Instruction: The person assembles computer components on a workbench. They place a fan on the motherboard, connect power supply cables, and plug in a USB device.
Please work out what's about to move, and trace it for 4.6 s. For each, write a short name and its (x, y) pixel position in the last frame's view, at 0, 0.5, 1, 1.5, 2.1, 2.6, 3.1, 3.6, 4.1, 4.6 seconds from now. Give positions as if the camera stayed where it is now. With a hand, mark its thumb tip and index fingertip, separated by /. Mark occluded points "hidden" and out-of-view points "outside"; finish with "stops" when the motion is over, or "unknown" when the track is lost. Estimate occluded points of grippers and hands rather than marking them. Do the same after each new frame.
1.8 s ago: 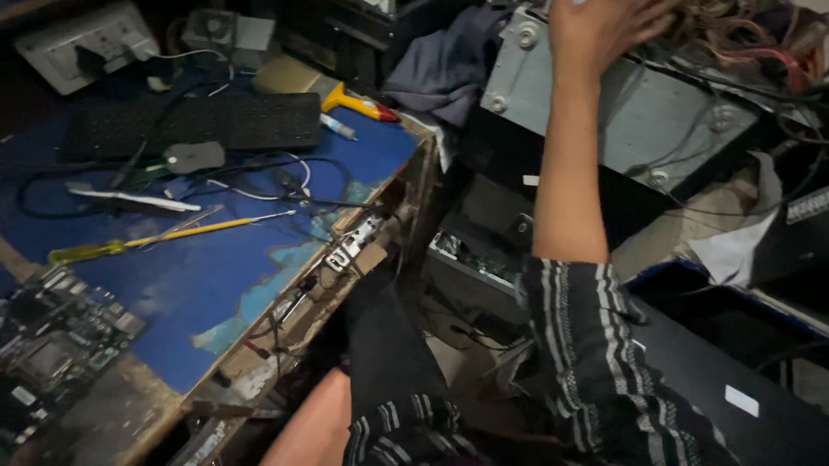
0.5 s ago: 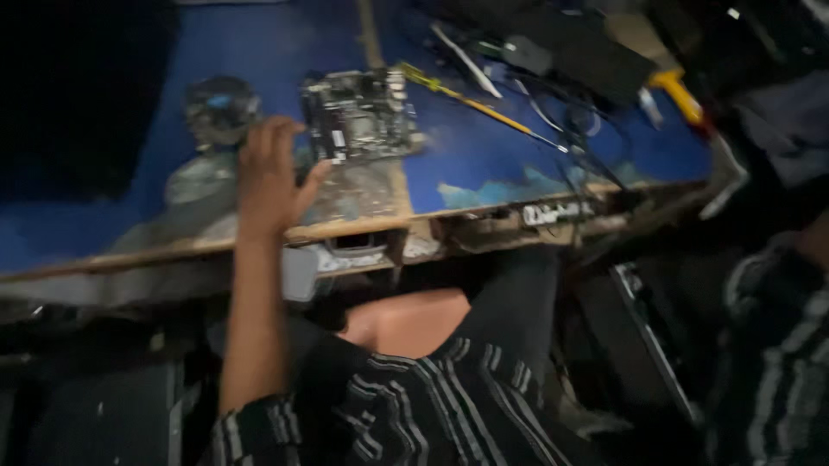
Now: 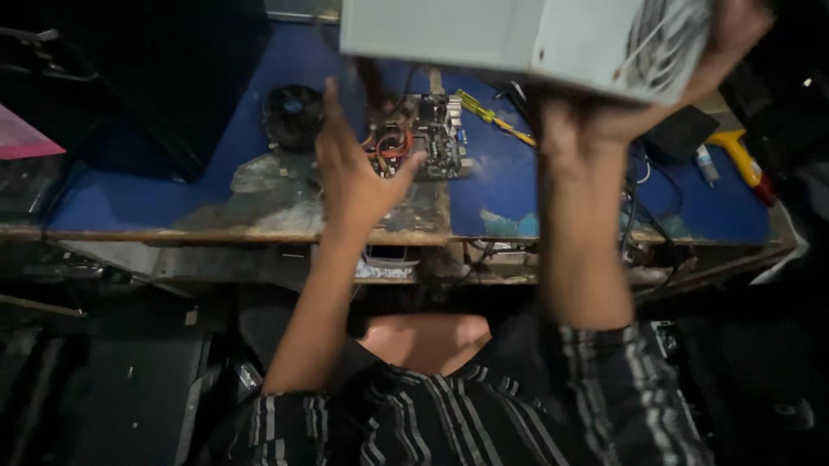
grey power supply with cables: (525, 41) (507, 142) (474, 195) (455, 218) (474, 195) (486, 170) (485, 180) stops
left hand: (416, 159)/(349, 98) (263, 113)/(257, 108) (315, 118)/(300, 106) (297, 133)/(289, 110) (282, 139)/(270, 124) (258, 168)/(241, 113) (244, 207)/(240, 169) (267, 202)/(249, 165) (288, 225)/(293, 211) (352, 160)/(318, 108)
right hand: (753, 31)/outside (600, 122)/(555, 113) (512, 204)/(468, 153) (509, 259)/(445, 213) (504, 224)/(449, 130) (504, 202)/(468, 113) (425, 95)/(407, 73) (267, 178)/(247, 129) (304, 62)/(289, 43) (360, 94)/(352, 65)

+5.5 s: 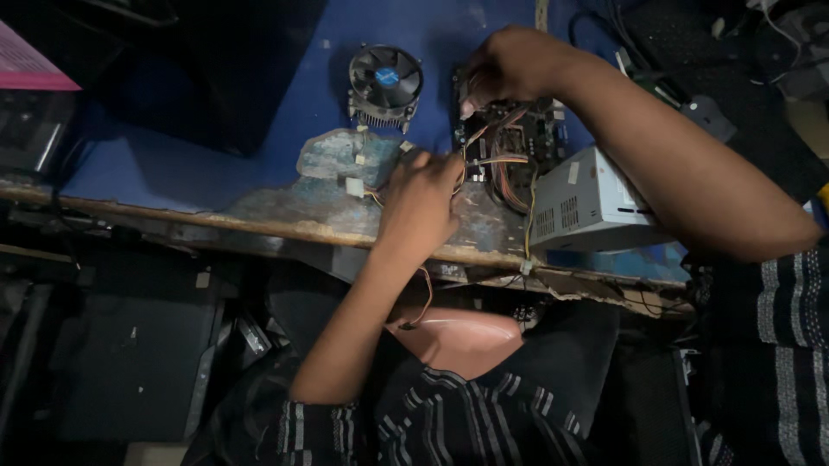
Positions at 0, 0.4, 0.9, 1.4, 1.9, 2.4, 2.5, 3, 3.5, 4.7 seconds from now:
left hand: (451, 206)/(456, 170) (455, 198)/(454, 163) (460, 197)/(454, 169) (459, 198)/(454, 169) (460, 200)/(455, 163) (462, 197)/(454, 170) (463, 200)/(456, 172) (464, 196)/(454, 164) (457, 176)/(442, 153) (431, 150)/(428, 136)
right hand: (475, 111)/(470, 83) (472, 114)/(466, 83) (471, 118)/(467, 84) (463, 119)/(466, 90) (465, 116)/(476, 87) (456, 126)/(458, 92) (456, 130)/(457, 93) (456, 130)/(454, 88) (557, 83)/(578, 47) (615, 236)/(596, 238)

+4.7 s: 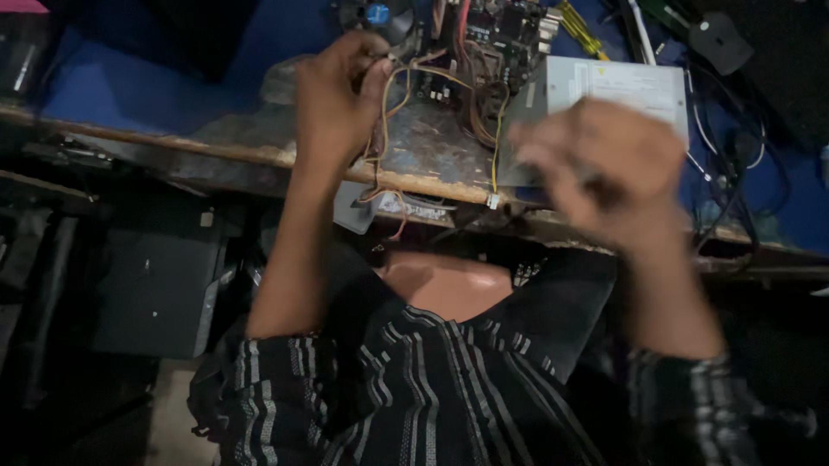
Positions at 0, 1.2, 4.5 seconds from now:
black motherboard: (486, 54) (486, 54) (499, 44)
left hand: (385, 68)/(381, 53) (452, 156)/(461, 139) (450, 78)/(466, 76)
right hand: (538, 141)/(514, 140) (444, 191)/(444, 169) outside

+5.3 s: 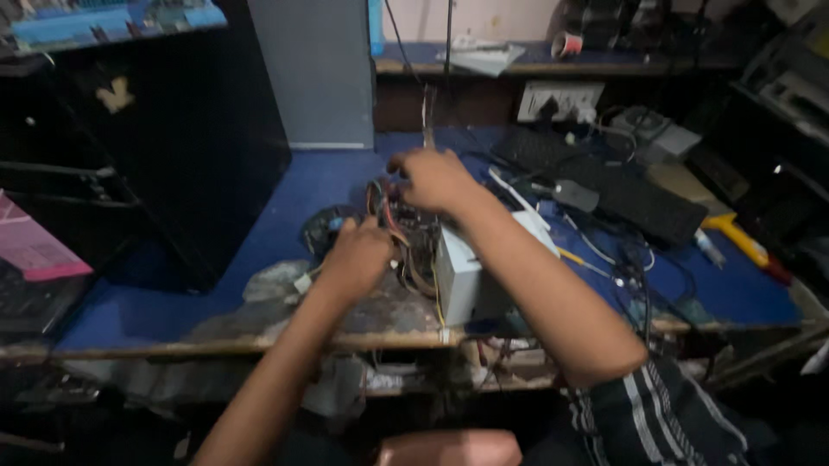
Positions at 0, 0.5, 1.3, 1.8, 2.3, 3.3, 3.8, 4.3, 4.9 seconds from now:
left hand: (384, 253)/(394, 255) (382, 257)/(395, 258) (391, 266)/(401, 262) (391, 267)/(398, 264) (381, 280)/(395, 267) (384, 270)/(399, 259) (387, 266)/(403, 259) (397, 262)/(405, 256) (399, 261)/(403, 246)
right hand: (400, 192)/(394, 169) (398, 194)/(394, 167) (396, 191)/(387, 163) (402, 190)/(392, 163) (402, 193)/(389, 163) (400, 187)/(388, 155) (395, 187)/(382, 153) (399, 194)/(389, 147) (405, 193)/(394, 146)

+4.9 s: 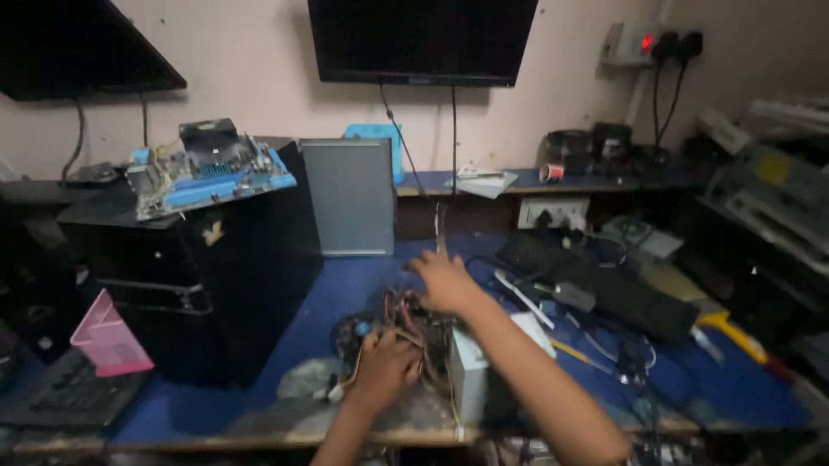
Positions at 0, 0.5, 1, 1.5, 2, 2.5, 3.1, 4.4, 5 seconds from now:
grey power supply with cables: (490, 369) (490, 369) (490, 369) (490, 369) (490, 369) (490, 369) (490, 369) (450, 368) (456, 382)
black motherboard: (425, 330) (432, 334) (427, 331) (428, 337) (428, 338) (428, 338) (425, 352) (443, 320) (443, 320)
yellow screwdriver: (567, 349) (567, 349) (567, 349) (567, 349) (567, 349) (567, 349) (567, 349) (567, 349) (522, 326)
left hand: (416, 365)/(419, 351) (417, 370)/(422, 363) (406, 366)/(421, 353) (405, 379)/(415, 364) (406, 372)/(414, 366) (410, 379)/(414, 370) (407, 375)/(414, 361) (437, 401)/(410, 341) (428, 412)/(419, 348)
right hand: (421, 301)/(411, 260) (415, 302)/(409, 273) (414, 305)/(408, 272) (414, 307)/(407, 273) (415, 305)/(408, 272) (416, 307)/(409, 271) (395, 322)/(384, 303) (529, 320)/(533, 316) (530, 349)/(533, 339)

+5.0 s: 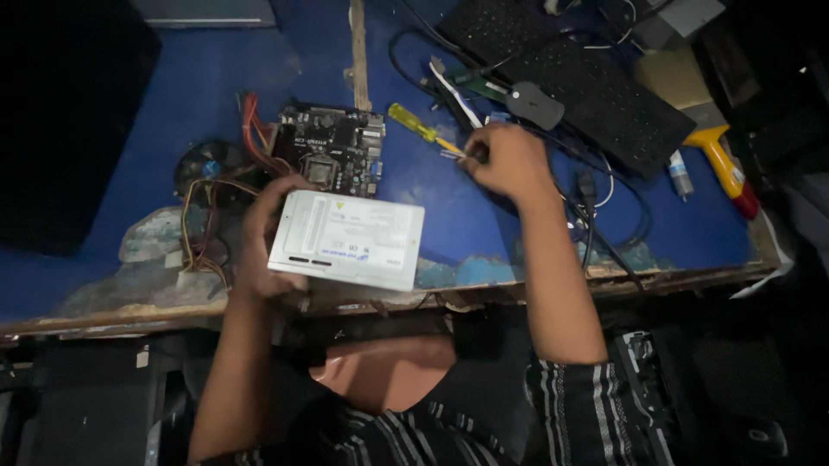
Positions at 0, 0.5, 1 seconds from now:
grey power supply with cables: (347, 242) (345, 263) (341, 238)
yellow screwdriver: (453, 148) (470, 143) (485, 154)
metal tweezers: (456, 157) (478, 153) hidden
left hand: (304, 288)/(306, 185) (280, 291)/(319, 197) (218, 232)/(286, 149)
right hand: (467, 165)/(473, 152) (479, 164)/(493, 156) (545, 69)/(547, 63)

